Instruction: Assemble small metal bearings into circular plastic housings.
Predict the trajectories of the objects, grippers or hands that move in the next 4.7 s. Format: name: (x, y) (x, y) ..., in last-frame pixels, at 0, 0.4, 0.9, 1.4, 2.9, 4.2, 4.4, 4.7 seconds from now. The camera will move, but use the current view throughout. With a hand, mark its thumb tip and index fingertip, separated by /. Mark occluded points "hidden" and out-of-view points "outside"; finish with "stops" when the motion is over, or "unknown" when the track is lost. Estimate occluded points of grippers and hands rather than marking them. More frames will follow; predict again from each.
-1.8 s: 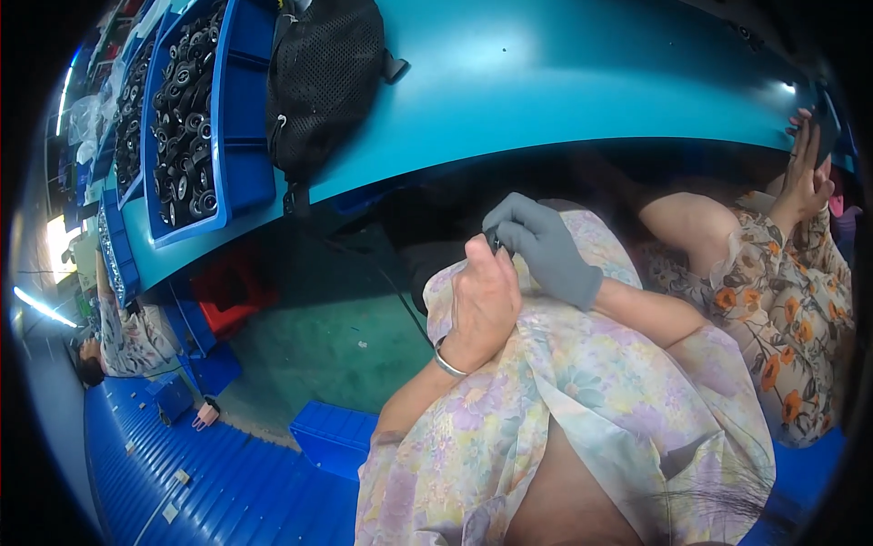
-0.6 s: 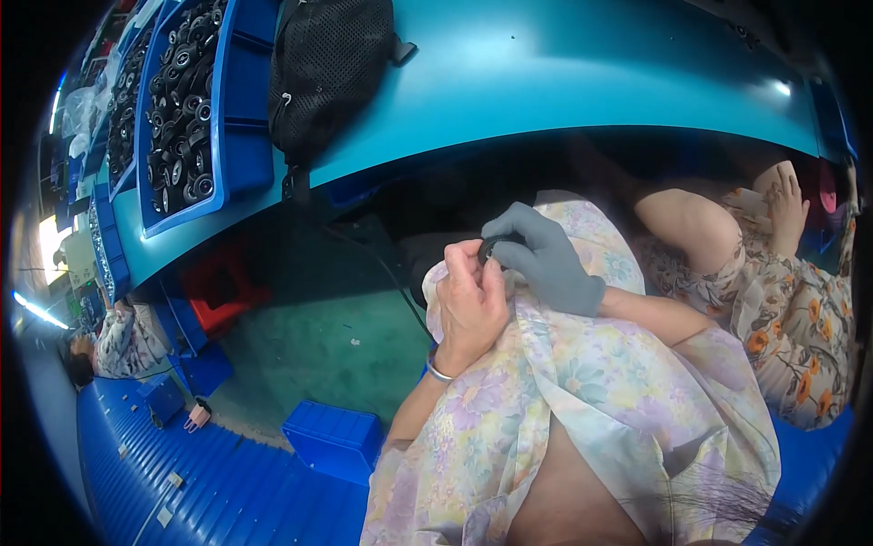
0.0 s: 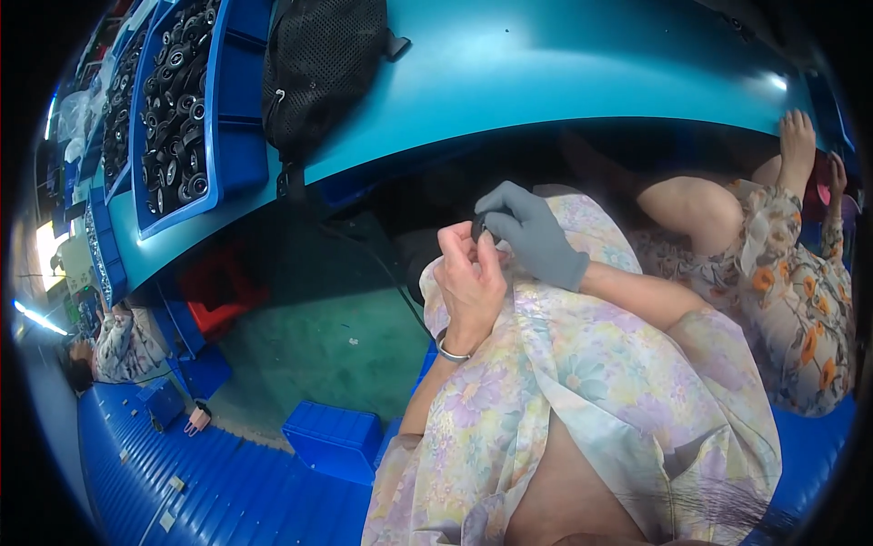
black wheel with metal hub: (483, 227) (488, 229) (487, 237) (494, 252) (499, 250) (488, 247) stops
left hand: (485, 235)/(475, 229) (479, 240)/(472, 222) (483, 243)/(474, 233) (487, 255)/(486, 243) (494, 257)/(495, 253) (485, 261)/(473, 250) (490, 261)/(478, 256) (490, 257)/(481, 255)
right hand: (490, 222)/(483, 215) (495, 229)/(485, 211) (492, 238)/(481, 218) (504, 275)/(479, 236) (510, 250)/(499, 226) (504, 251)/(490, 225) (505, 252)/(495, 234) (503, 253)/(498, 239)

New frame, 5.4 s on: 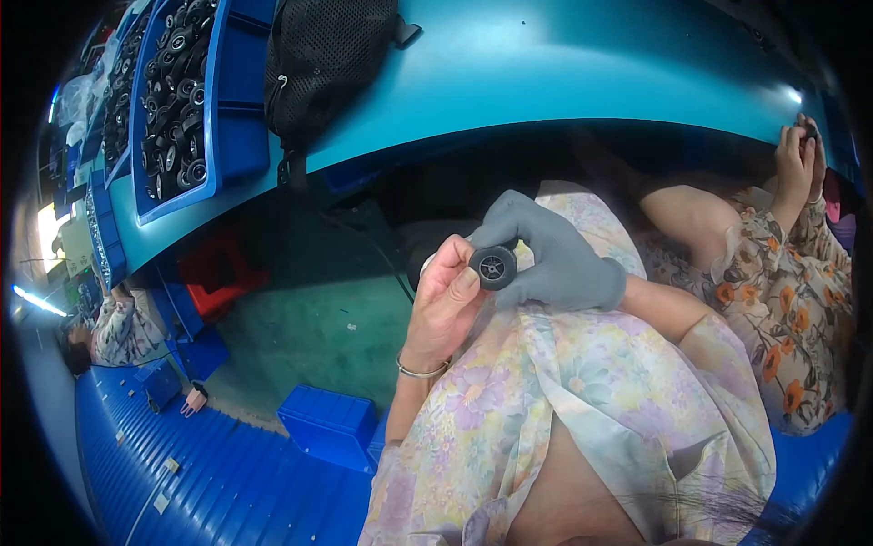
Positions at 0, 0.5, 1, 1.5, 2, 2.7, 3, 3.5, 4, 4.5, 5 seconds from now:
black wheel with metal hub: (492, 268) (483, 270) (479, 257) (479, 267) (478, 269) (498, 277) (499, 281) (509, 279) (473, 254) (484, 260) (492, 275)
left hand: (475, 270)/(477, 267) (456, 271)/(493, 239) (503, 278)/(457, 236) (500, 276)/(451, 239) (497, 284)/(449, 242) (517, 296)/(449, 239) (517, 295)/(455, 238) (524, 292)/(471, 237) (457, 265)/(468, 242) (457, 260)/(483, 260) (469, 269)/(488, 280)
right hand: (497, 298)/(479, 257) (490, 302)/(480, 259) (509, 271)/(484, 222) (504, 263)/(479, 262) (500, 265)/(477, 267) (501, 285)/(498, 281) (503, 282)/(497, 286) (511, 274)/(506, 286) (516, 268)/(499, 227) (508, 259)/(489, 235) (499, 251)/(497, 259)

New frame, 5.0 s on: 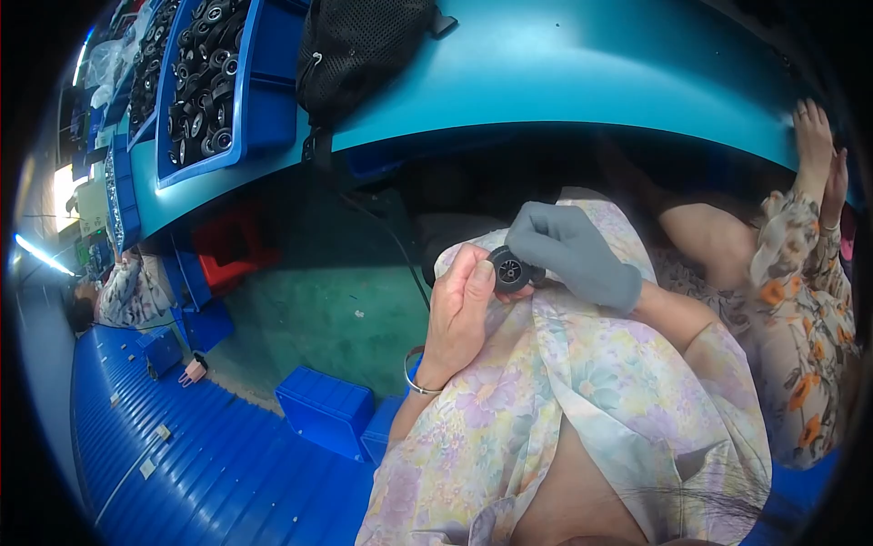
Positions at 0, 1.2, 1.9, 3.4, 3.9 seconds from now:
black wheel with metal hub: (509, 270) (289, 197) (184, 69) hidden hidden
black ring-shaped tire housing: hidden hidden hidden (648, 22) (623, 89)
left hand: (486, 261)/(504, 275) (264, 200)/(296, 203) (190, 73)/(181, 83) (577, 97)/(574, 85) (585, 84)/(598, 87)
right hand: (518, 247)/(515, 255) (488, 221)/(481, 219) (595, 111)/(590, 113) (643, 37)/(653, 14) (619, 109)/(632, 67)

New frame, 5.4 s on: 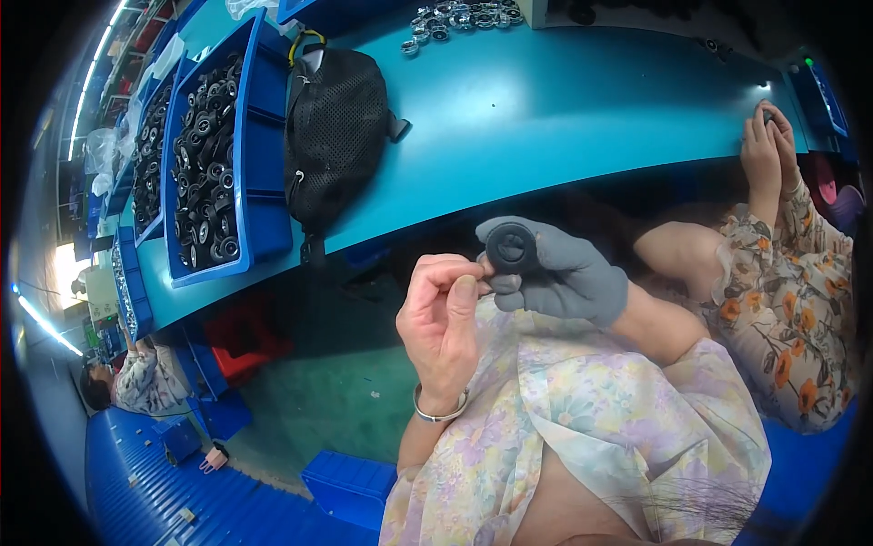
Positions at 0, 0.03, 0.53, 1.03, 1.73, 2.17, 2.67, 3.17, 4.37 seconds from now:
black ring-shaped tire housing: (510, 247) (509, 247) (503, 247) (482, 253) (459, 240) (399, 233) (403, 236) (443, 255) (427, 274)
small shiny metal bearing hub: (409, 48) (409, 48) (409, 48) (409, 48) (409, 48) (419, 44) (433, 85) (470, 206) (460, 257)
left hand: (473, 277)/(477, 274) (472, 277)/(477, 274) (467, 277)/(471, 273) (453, 268)/(456, 255) (451, 245)/(455, 245) (378, 242)/(400, 236) (381, 247)/(407, 229) (471, 266)/(421, 245) (437, 288)/(411, 254)
right hand: (547, 239)/(484, 230) (546, 239)/(484, 231) (535, 237)/(481, 235) (505, 236)/(477, 251) (465, 234)/(466, 224) (417, 51)/(417, 29) (434, 95)/(443, 86) (480, 197)/(463, 203) (469, 260)/(451, 254)

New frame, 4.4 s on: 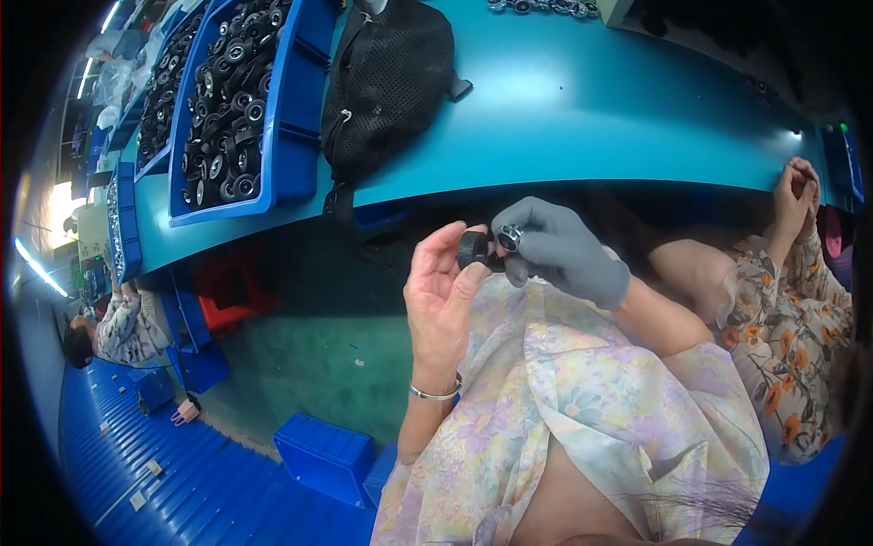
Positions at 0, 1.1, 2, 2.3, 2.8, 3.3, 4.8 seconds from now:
black ring-shaped tire housing: (473, 250) (431, 248) (504, 311) (476, 277) (481, 259) (490, 254) (503, 260)
small shiny metal bearing hub: (510, 238) (470, 241) (561, 304) (504, 292) (491, 273) (498, 261) (506, 270)
left hand: (484, 267)/(458, 226) (442, 264)/(426, 233) (522, 348)/(485, 282) (493, 307)/(466, 256) (494, 282)/(476, 236) (496, 276)/(482, 230) (505, 273)/(497, 240)
right hand: (521, 243)/(501, 233) (488, 235)/(469, 244) (568, 296)/(542, 304) (519, 294)/(494, 277) (517, 267)/(502, 262) (523, 260)/(513, 256) (527, 272)/(521, 259)

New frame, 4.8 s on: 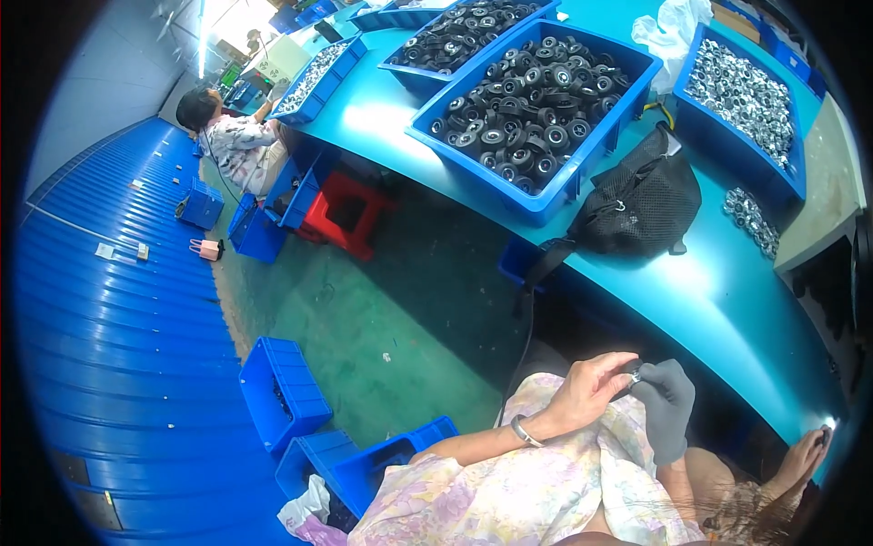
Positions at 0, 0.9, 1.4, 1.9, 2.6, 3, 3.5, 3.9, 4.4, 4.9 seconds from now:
black ring-shaped tire housing: (633, 370) (631, 375) (617, 381) (599, 381) (608, 368) (609, 374) (598, 381) (607, 375) (597, 379) (604, 373)
small shiny metal bearing hub: (634, 377) (634, 379) (615, 385) hidden hidden hidden hidden hidden hidden (604, 376)
left hand: (629, 379)/(637, 355) (626, 392)/(637, 359) (602, 396)/(617, 359) (589, 395)/(594, 371) (600, 376)/(606, 363) (600, 383)/(606, 368) (595, 389)/(596, 377) (601, 382)/(602, 371) (592, 385)/(593, 376) (597, 378)/(602, 363)
right hand: (639, 388)/(645, 377) (631, 389)/(637, 370) (615, 399)/(621, 380) (601, 391)/(604, 381) (610, 376)/(611, 367) (610, 381)/(612, 371) (600, 385)/(601, 382) (609, 379)/(607, 374) (603, 380)/(604, 379) (612, 384)/(612, 367)

